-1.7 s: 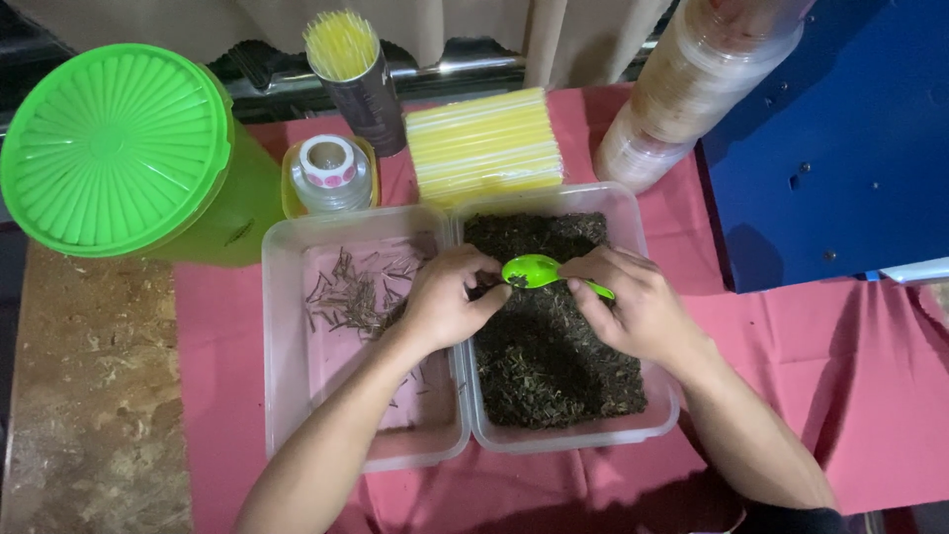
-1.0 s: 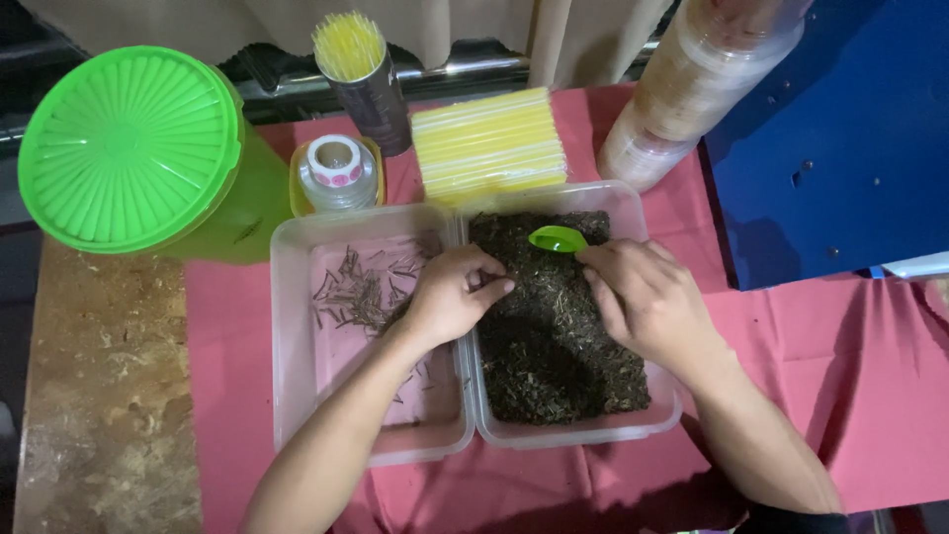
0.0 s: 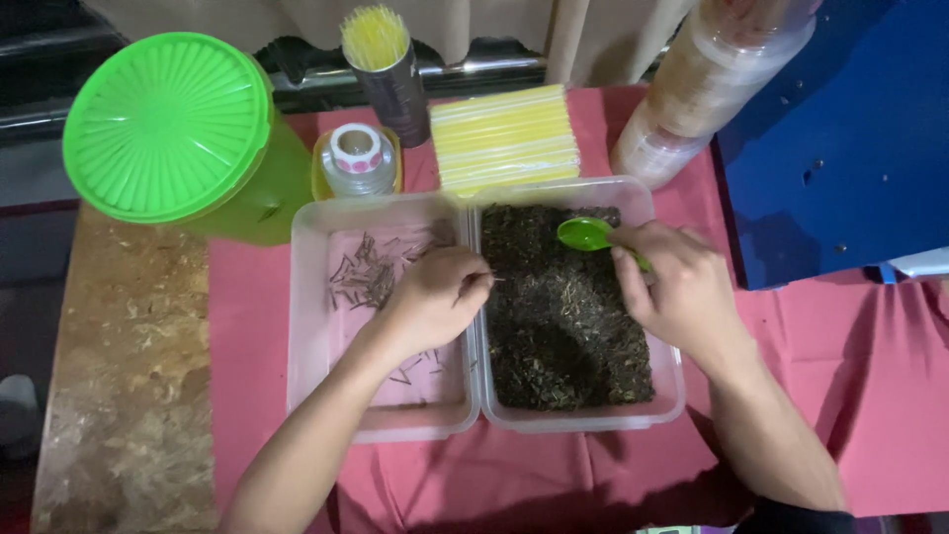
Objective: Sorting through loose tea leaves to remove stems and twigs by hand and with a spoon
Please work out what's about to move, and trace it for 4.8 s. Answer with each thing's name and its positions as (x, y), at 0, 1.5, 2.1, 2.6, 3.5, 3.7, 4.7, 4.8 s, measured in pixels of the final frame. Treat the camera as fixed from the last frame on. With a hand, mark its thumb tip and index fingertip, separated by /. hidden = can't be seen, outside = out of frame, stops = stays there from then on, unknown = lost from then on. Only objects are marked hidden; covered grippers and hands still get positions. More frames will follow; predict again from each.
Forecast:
green plastic spoon: (596, 237) (618, 249) (613, 296) (604, 259) (605, 288) (606, 281) (583, 254) (586, 253)
left hand: (488, 287)/(486, 295) (438, 299)/(430, 306) (522, 248)/(522, 255) (521, 247)/(518, 252) (519, 249)/(519, 246) (515, 243)/(520, 239) stops
right hand: (612, 249)/(611, 241) (633, 254)/(628, 247) (627, 283)/(633, 277) (613, 251)/(613, 247) (593, 286)/(604, 297) (593, 277)/(598, 285) (596, 252)/(586, 246) (601, 255)/(590, 249)

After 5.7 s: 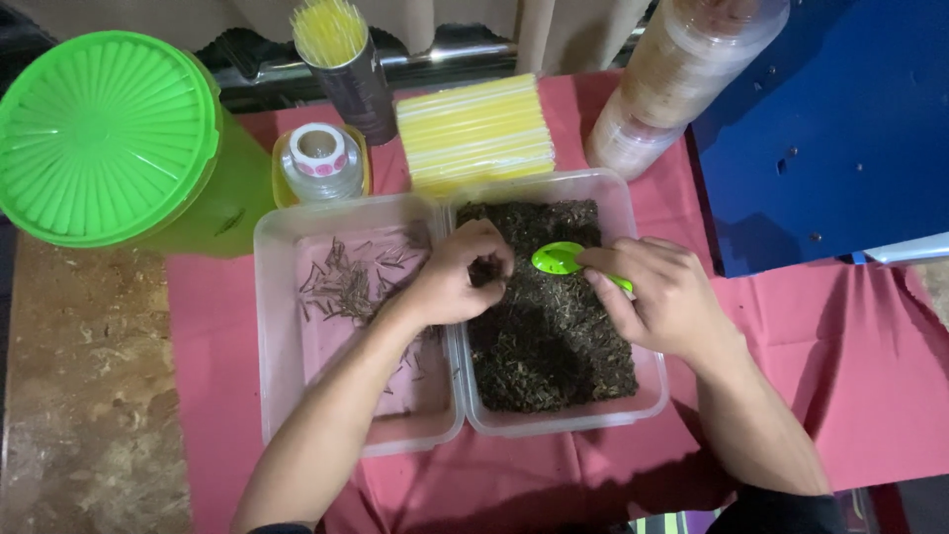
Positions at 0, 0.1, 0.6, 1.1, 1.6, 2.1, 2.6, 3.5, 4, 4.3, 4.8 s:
green plastic spoon: (572, 263) (573, 262) (574, 266) (585, 261) (587, 259) (581, 267) (573, 268) (547, 243) (539, 248) (536, 256) (545, 256)
left hand: (502, 277)/(510, 272) (507, 305)/(503, 293) (508, 314)/(516, 301) (518, 282)/(516, 280) (515, 264)/(507, 272) (510, 250)/(509, 258) (464, 233)/(453, 246) (470, 277)/(473, 264) (472, 270)/(472, 268) (475, 264)/(478, 256) (445, 244)/(455, 238)
right hand: (588, 273)/(577, 262) (589, 273)/(580, 263) (588, 277)/(582, 266) (594, 270)/(591, 263) (601, 266)/(597, 263) (591, 272)/(585, 264) (585, 277)/(579, 268) (561, 266)/(546, 246) (556, 267)/(542, 249) (555, 273)/(543, 254) (564, 273)/(554, 253)

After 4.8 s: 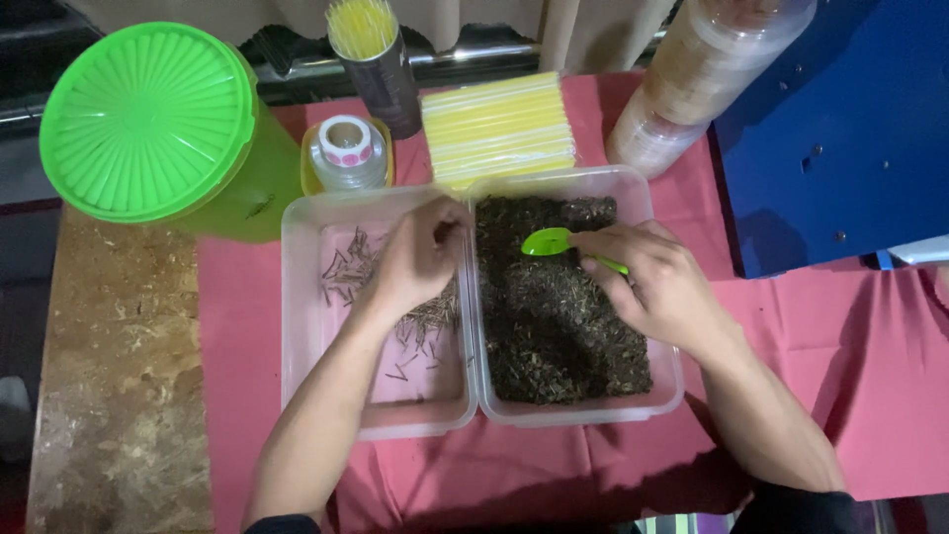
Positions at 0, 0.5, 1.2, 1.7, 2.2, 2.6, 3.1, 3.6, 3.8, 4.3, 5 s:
green plastic spoon: (562, 245) (576, 247) (591, 239) (600, 220) (578, 262) (572, 266) (586, 259) (605, 246) (608, 241) (601, 228) (606, 212)
left hand: (463, 234)/(474, 228) (433, 290)/(418, 288) (480, 263)/(483, 254) stops
right hand: (580, 262)/(570, 242) (596, 258)/(581, 239) (605, 238)/(595, 227) (610, 236)/(602, 222) (563, 272)/(565, 290) (561, 268)/(563, 291) (582, 248)/(581, 276) (611, 230)/(601, 243) (612, 225)/(603, 241) (613, 227)/(603, 220) (615, 214)/(604, 207)

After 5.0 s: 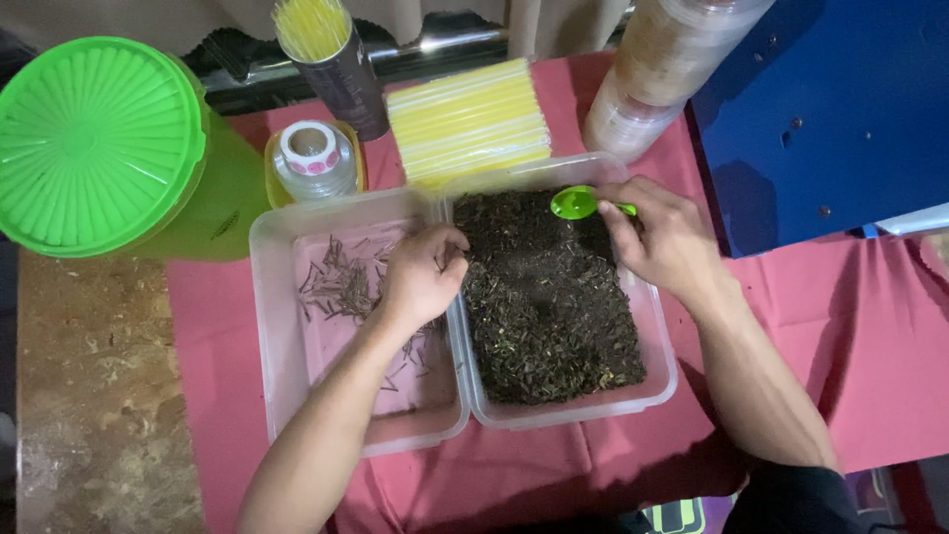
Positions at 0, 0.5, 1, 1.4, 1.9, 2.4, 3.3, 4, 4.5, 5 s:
green plastic spoon: (587, 203) (557, 217) (556, 247) (577, 248) (574, 238) (568, 254) (582, 249) (575, 251) stops
left hand: (459, 257)/(464, 248) (465, 259)/(470, 250) (465, 260)/(471, 253) (465, 261)/(471, 255) (460, 259)/(468, 252) (460, 257)/(466, 251) (474, 256)/(479, 255) (504, 288)/(498, 288) (509, 298)/(510, 293) (486, 270)/(502, 265)
right hand: (597, 205)/(584, 199) (568, 219)/(555, 210) (561, 240)/(548, 245) (591, 234)/(577, 236) (584, 244)/(580, 237) (551, 259)/(555, 274) (596, 242)/(587, 236) (585, 246)/(582, 234) stops

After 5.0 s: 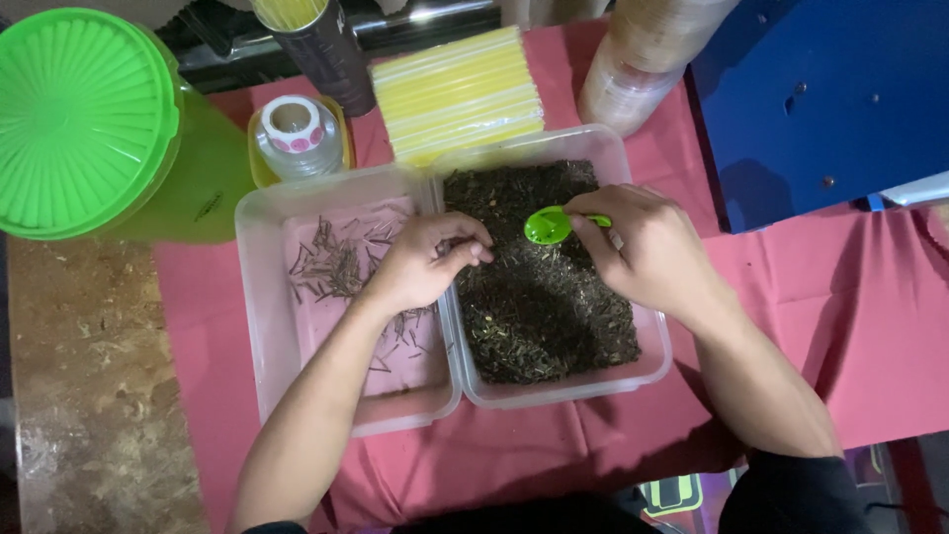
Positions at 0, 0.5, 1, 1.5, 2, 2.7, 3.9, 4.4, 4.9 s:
green plastic spoon: (560, 224) (556, 221) (558, 222) (504, 314) (527, 262) (515, 324) (572, 191) (574, 190) (550, 201)
left hand: (477, 248)/(493, 242) (476, 241)/(484, 242) (414, 237)/(423, 243) (457, 262)/(455, 250) (451, 262)/(454, 249) (453, 257)/(454, 246) (453, 238)/(456, 228) (455, 239)/(458, 228) (453, 229)/(459, 215)
right hand: (573, 218)/(566, 208) (572, 217)/(565, 208) (574, 218)/(567, 206) (515, 310)/(515, 312) (533, 250)/(536, 253) (523, 316)/(512, 317) (584, 200)/(574, 185) (592, 195)/(577, 182) (571, 206)/(554, 201)

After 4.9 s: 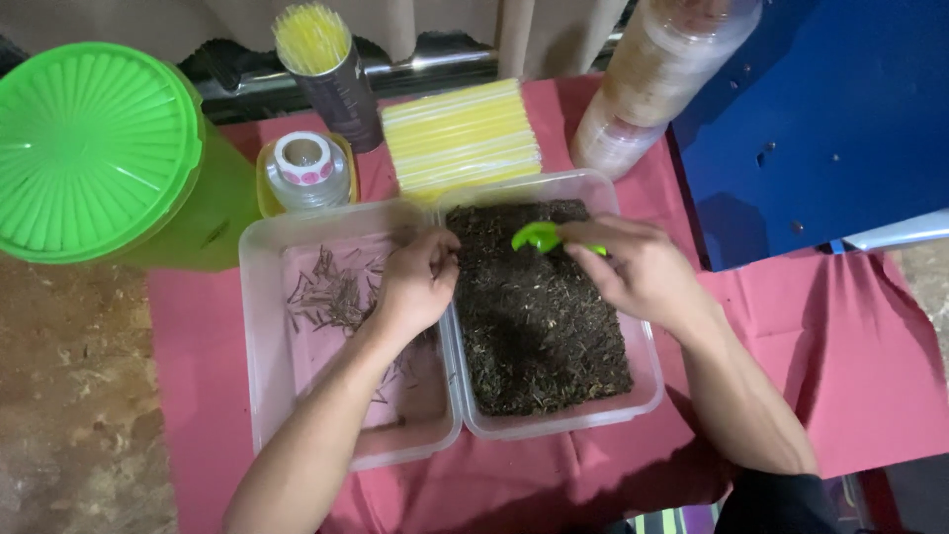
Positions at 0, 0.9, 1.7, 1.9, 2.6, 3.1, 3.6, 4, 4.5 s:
green plastic spoon: (553, 239) (522, 217) (499, 233) (509, 248) (544, 235) (566, 253) (584, 263) (578, 274) (571, 267)
left hand: (454, 262)/(460, 250) (446, 254)/(448, 222) (450, 258)/(450, 227) (449, 261)/(455, 234) (450, 264)/(460, 249) (451, 322)/(443, 301) (451, 337)/(445, 341) (467, 262)/(469, 262) (469, 259)/(471, 265)
right hand: (573, 244)/(556, 239) (537, 236)/(530, 215) (497, 233)/(489, 231) (499, 253)/(491, 263) (545, 227)/(539, 242) (575, 253)/(567, 245) (598, 262)/(588, 253) (592, 268)/(582, 262) (585, 265)/(575, 252)

